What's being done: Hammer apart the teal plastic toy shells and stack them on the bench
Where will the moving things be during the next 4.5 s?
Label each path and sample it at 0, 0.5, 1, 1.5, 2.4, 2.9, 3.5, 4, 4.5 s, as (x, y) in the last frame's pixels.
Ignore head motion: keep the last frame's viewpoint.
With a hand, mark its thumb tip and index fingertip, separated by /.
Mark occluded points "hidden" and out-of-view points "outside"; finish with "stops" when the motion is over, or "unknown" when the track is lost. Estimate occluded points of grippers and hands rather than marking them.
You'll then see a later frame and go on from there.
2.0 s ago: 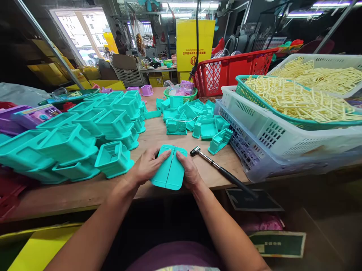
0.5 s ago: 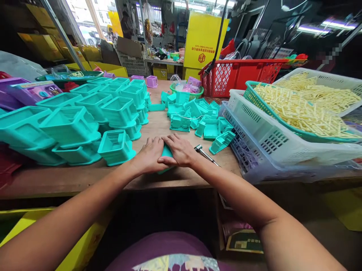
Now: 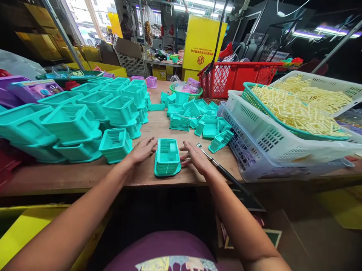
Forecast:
teal plastic toy shell: (168, 157) (168, 150) (165, 152) (175, 156) (174, 155) (175, 154) (175, 153) (174, 154) (177, 152)
small black-handled hammer: (222, 169) (222, 169) (222, 169) (209, 157) (198, 142) (187, 146) (210, 167) (199, 168) (190, 150)
left hand: (162, 139)/(160, 139) (164, 156)/(151, 137) (165, 156)/(151, 135) (169, 147)/(163, 137) (169, 143)/(161, 142) (169, 143)/(158, 143) (169, 143)/(159, 142) (169, 144)/(159, 142) (183, 167)/(164, 141)
right hand: (185, 140)/(180, 143) (167, 161)/(180, 144) (162, 151)/(170, 151) (201, 154)/(204, 153) (198, 147)/(198, 151) (188, 148)/(188, 152) (214, 175)/(208, 171) (204, 175)/(197, 171) (194, 155)/(191, 157)

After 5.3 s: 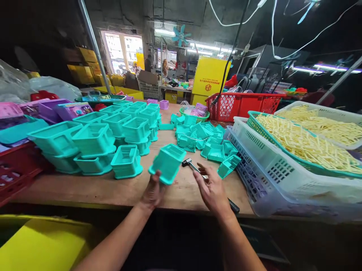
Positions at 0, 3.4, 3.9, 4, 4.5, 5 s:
teal plastic toy shell: (167, 163) (118, 145) stops
small black-handled hammer: (201, 175) (215, 176) stops
teal plastic shell half: (186, 142) (186, 142) (180, 141) (171, 154) (168, 158) (178, 167)
teal plastic shell half: (214, 152) (215, 146) (180, 175) (180, 175) (183, 179) (185, 181)
left hand: (162, 170)/(164, 157) (180, 141)/(177, 137) (175, 145)/(175, 141) (169, 160)/(171, 150) (180, 155)/(173, 153) (177, 188)/(185, 157)
right hand: (195, 174)/(196, 165) (213, 142)/(214, 147) (190, 161)/(188, 169) (196, 158)/(193, 164) (175, 186)/(184, 163) (180, 200)/(183, 167)

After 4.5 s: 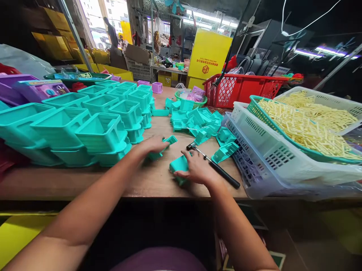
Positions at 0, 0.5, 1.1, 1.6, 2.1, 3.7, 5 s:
teal plastic shell half: (162, 147) (173, 156) (170, 156) (176, 160) (174, 166) hidden (175, 168)
teal plastic shell half: (179, 167) (181, 170) (204, 161) (195, 164) (186, 169) (191, 168) (179, 180)
left hand: (175, 143)/(168, 141) (173, 178)/(181, 145) (159, 151)/(175, 139) (178, 176)/(178, 141) (177, 163)/(180, 149) unknown
right hand: (171, 175)/(180, 151) (177, 188)/(179, 155) (205, 179)/(215, 139) (191, 186)/(205, 142) (181, 178)/(194, 149) (185, 180)/(199, 154) (178, 176)/(181, 156)

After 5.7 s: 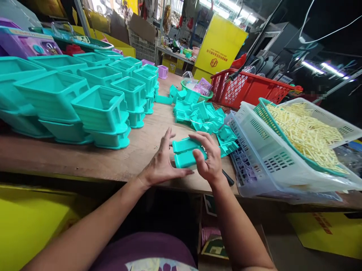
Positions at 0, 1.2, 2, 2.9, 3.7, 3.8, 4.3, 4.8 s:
teal plastic shell half: (186, 145) (175, 148) (183, 138) (178, 137) (177, 131) (172, 140) (179, 135) (176, 131)
teal plastic shell half: (189, 157) (187, 144) (193, 137) (191, 139) (181, 140) (179, 137) (184, 136) (177, 142)
left hand: (193, 172)/(176, 128) (171, 154)/(165, 131) (187, 155)/(185, 119) (180, 154)/(185, 122) (175, 158)/(172, 132) (175, 158)/(178, 132) (180, 143)/(183, 130) (181, 153)/(177, 124)
right hand: (191, 152)/(186, 137) (201, 149)/(196, 143) (189, 154)/(194, 122) (185, 156)/(186, 130) (171, 146)/(183, 119) (169, 145)/(176, 115) (172, 138)/(178, 119) (187, 137)/(183, 128)

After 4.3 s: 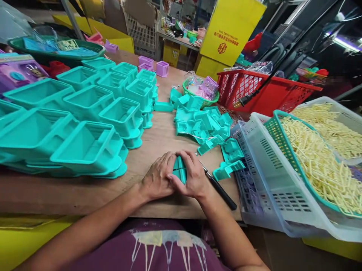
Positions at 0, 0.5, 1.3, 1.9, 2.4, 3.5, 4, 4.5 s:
teal plastic shell half: (176, 169) (174, 165) (165, 197) (159, 201) (161, 198) (169, 178) (171, 167) (164, 169)
teal plastic shell half: (183, 170) (174, 179) (180, 195) (175, 203) (176, 204) (181, 184) (172, 179) (166, 177)
left hand: (179, 176)/(182, 160) (179, 192)/(174, 156) (176, 174)/(171, 185) (167, 171)/(165, 188) (164, 169)/(166, 187) (160, 154)/(166, 164) (173, 182)/(164, 156) (171, 176)/(169, 161)
right hand: (169, 176)/(175, 152) (185, 177)/(182, 157) (183, 176)/(180, 179) (179, 178)/(182, 192) (180, 177)/(181, 192) (191, 163)/(188, 176) (158, 185)/(176, 153) (153, 179)/(163, 161)

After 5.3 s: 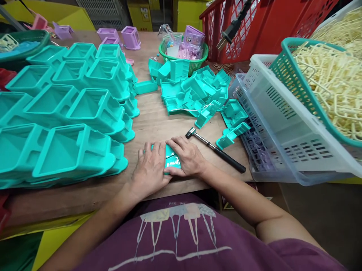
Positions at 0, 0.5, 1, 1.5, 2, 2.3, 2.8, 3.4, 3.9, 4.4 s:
small black-handled hammer: (215, 149) (215, 149) (215, 149) (215, 149) (215, 149) (214, 148) (221, 155) (221, 155) (218, 153) (217, 156)
teal plastic shell half: (169, 152) (168, 151) (167, 151) (168, 150) (152, 149) (163, 158) (168, 156) (175, 153) (165, 159) (165, 157)
teal plastic shell half: (173, 163) (181, 152) (167, 167) (167, 161) (163, 154) (167, 148) (180, 153) (178, 166) (168, 148) (168, 146)
left hand: (170, 167)/(166, 146) (177, 164)/(166, 136) (167, 173)/(156, 135) (173, 162)/(166, 141) (168, 163)/(139, 133) (153, 146)/(157, 145) (161, 160)/(163, 143) (171, 153)/(178, 141) (173, 134)/(161, 144) (173, 132)/(160, 139)
right hand: (163, 173)/(166, 143) (171, 168)/(171, 134) (181, 164)/(183, 134) (182, 146)/(173, 146) (195, 158)/(198, 145) (213, 152)/(213, 146) (170, 174)/(183, 135) (169, 170)/(174, 140) (205, 154)/(209, 146) (214, 156)/(207, 150)

